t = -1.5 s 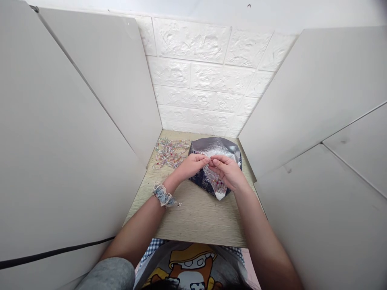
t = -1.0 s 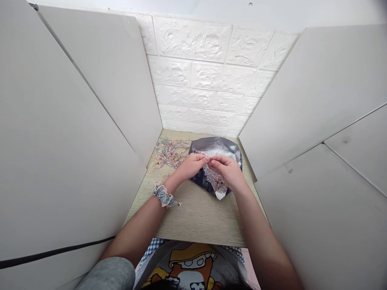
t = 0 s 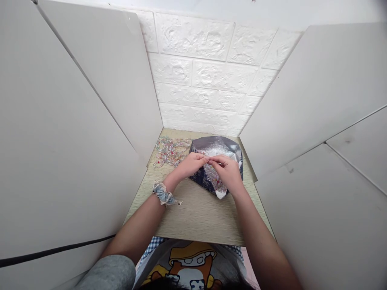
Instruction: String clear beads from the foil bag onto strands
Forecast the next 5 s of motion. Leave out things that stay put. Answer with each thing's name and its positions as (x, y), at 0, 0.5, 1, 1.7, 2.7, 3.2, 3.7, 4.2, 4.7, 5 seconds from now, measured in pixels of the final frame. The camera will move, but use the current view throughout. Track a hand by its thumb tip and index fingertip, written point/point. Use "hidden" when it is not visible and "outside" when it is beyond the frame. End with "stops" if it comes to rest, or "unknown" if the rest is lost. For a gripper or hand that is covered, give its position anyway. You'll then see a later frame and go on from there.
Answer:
left hand: (212, 158)/(203, 167) (210, 162)/(206, 168) (210, 163)/(208, 170) (212, 162)/(211, 167) (212, 159)/(211, 165) (209, 156)/(210, 162) (210, 156)/(210, 162) (211, 157)/(212, 162) (213, 160)/(213, 167) (213, 160)/(213, 166)
right hand: (211, 162)/(207, 160) (211, 161)/(207, 160) (211, 162)/(209, 160) (213, 161)/(210, 163) (216, 157)/(216, 161) (211, 174)/(204, 177) unknown

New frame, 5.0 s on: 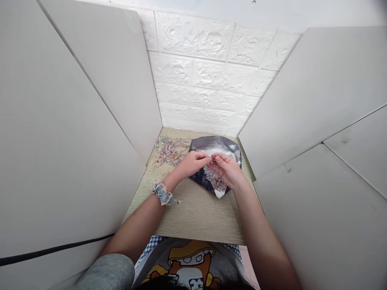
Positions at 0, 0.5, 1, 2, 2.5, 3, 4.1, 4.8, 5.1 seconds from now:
right hand: (216, 157)/(213, 157) (215, 157)/(213, 157) (213, 159)/(211, 158) (214, 159)/(210, 160) (210, 175)/(211, 172) (216, 158)/(213, 160) (204, 165)/(201, 165) (202, 163)/(196, 161) (204, 164)/(199, 162)

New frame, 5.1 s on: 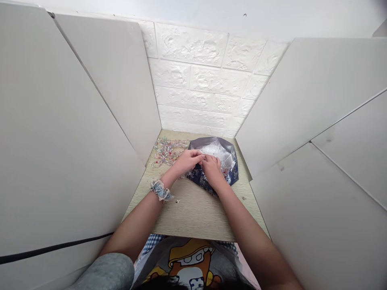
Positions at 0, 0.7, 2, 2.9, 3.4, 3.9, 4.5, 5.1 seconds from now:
left hand: (205, 157)/(203, 162) (207, 158)/(204, 163) (207, 157)/(207, 157) stops
right hand: (201, 164)/(196, 162) (212, 155)/(209, 156) (210, 156)/(210, 155) (208, 157)/(207, 156) stops

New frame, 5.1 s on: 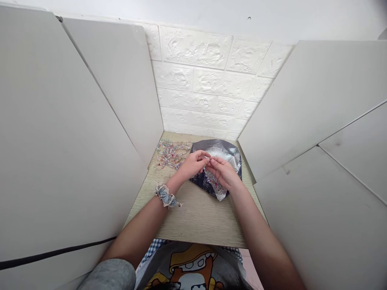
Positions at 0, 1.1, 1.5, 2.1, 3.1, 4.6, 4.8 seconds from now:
left hand: (210, 160)/(211, 159) (206, 151)/(206, 157) (206, 154)/(206, 160) (211, 160)/(210, 167) stops
right hand: (211, 161)/(210, 160) (206, 168)/(202, 162) (205, 167)/(199, 166) (218, 155)/(216, 157) (216, 156)/(215, 157) (212, 159)/(212, 160) (211, 160)/(212, 160)

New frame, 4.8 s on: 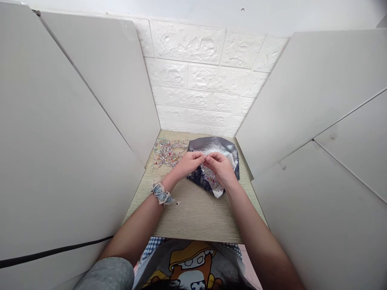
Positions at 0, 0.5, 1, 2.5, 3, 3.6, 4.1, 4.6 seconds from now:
right hand: (207, 158)/(208, 158) (205, 160)/(208, 163) (212, 165)/(211, 166) (213, 155)/(212, 157) (212, 156)/(211, 157) (211, 156)/(212, 164) (218, 149)/(217, 164) (217, 150)/(216, 164)

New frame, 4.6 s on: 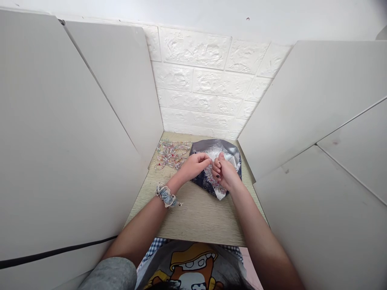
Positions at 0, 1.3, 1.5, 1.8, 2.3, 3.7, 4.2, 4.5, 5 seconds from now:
right hand: (221, 152)/(219, 166) (216, 160)/(222, 150) (216, 161)/(221, 151) (215, 161)/(220, 151) (215, 161)/(220, 152) (212, 163)/(212, 156) (213, 163)/(210, 157) (214, 163)/(208, 158) (214, 164)/(211, 163)

